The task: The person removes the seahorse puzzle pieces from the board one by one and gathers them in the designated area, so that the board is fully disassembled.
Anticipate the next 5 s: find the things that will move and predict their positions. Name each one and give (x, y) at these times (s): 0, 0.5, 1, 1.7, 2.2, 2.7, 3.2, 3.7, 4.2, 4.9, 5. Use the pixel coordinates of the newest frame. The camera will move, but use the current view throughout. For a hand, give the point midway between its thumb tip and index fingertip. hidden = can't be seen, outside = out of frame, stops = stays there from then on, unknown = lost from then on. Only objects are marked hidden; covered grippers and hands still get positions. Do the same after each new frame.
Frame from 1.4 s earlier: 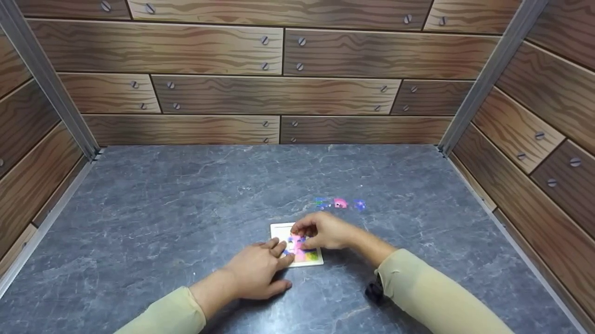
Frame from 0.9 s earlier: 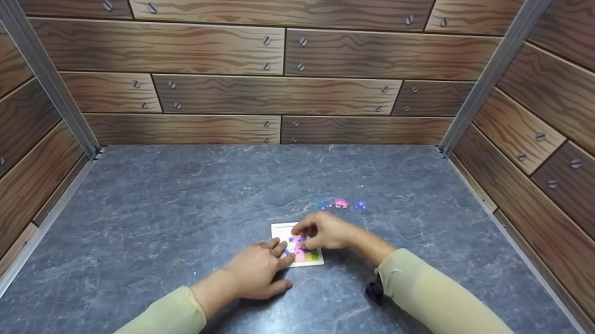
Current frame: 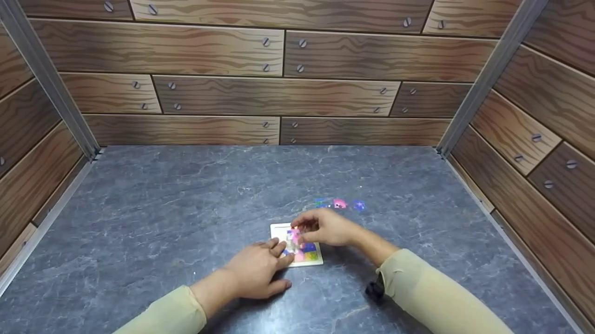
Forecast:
pink seahorse body puzzle piece: (296, 235) (298, 227) (313, 219) (337, 220) (343, 222) (346, 225) (346, 225) (346, 225) stops
right hand: (304, 237) (306, 228) (321, 223) (345, 222) (352, 224) (354, 227) (353, 228) (353, 228) (353, 229) (354, 224) (353, 223)

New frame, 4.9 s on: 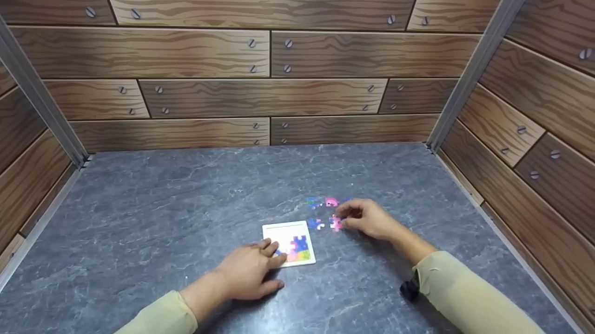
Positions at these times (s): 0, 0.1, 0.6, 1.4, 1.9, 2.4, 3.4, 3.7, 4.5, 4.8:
right hand: (346, 222) (345, 221) (319, 229) (307, 247) stops

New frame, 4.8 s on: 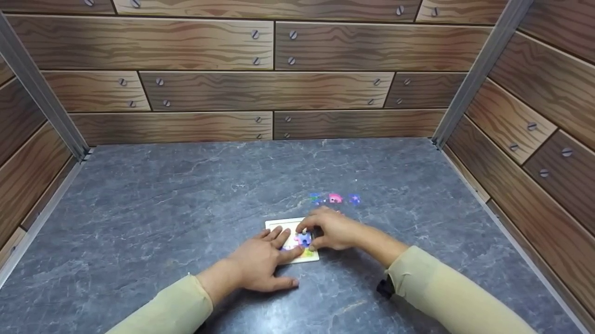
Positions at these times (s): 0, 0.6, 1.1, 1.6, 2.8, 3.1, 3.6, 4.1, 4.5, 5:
blue puzzle piece with pink tab: (303, 238) (302, 235) (312, 224) (327, 217) (363, 212) (362, 216) stops
right hand: (312, 243) (312, 237) (320, 229) (335, 222) (371, 216) (370, 219) stops

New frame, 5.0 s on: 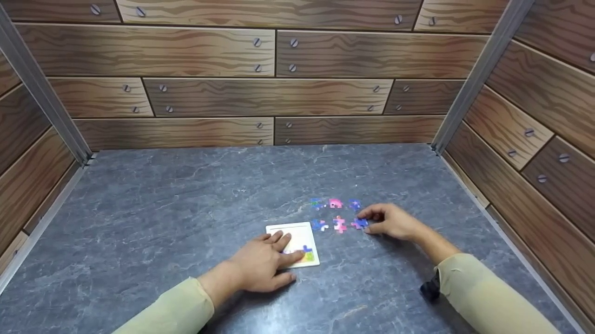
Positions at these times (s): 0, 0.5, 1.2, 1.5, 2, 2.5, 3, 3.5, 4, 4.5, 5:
left hand: (310, 264) (310, 264) (304, 254) (291, 251) (285, 251) stops
right hand: (368, 227) (368, 226) (361, 220) (343, 226) (307, 240) (294, 255) stops

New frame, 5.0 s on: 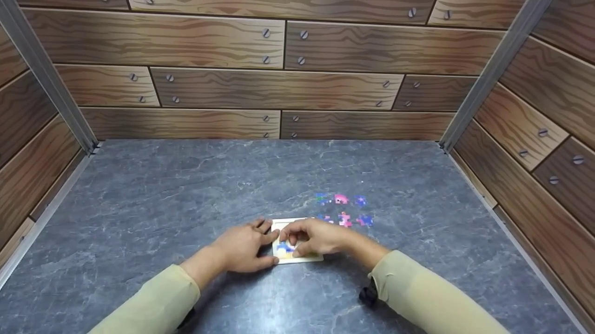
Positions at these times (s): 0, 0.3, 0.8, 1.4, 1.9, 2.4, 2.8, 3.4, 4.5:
yellow and blue corner puzzle piece: (285, 250) (286, 250) (286, 249) (286, 249) (285, 250) (285, 250) (284, 249) (284, 248) (313, 234)
right hand: (297, 251) (297, 251) (298, 251) (298, 251) (298, 251) (297, 252) (294, 252) (296, 249) (321, 236)

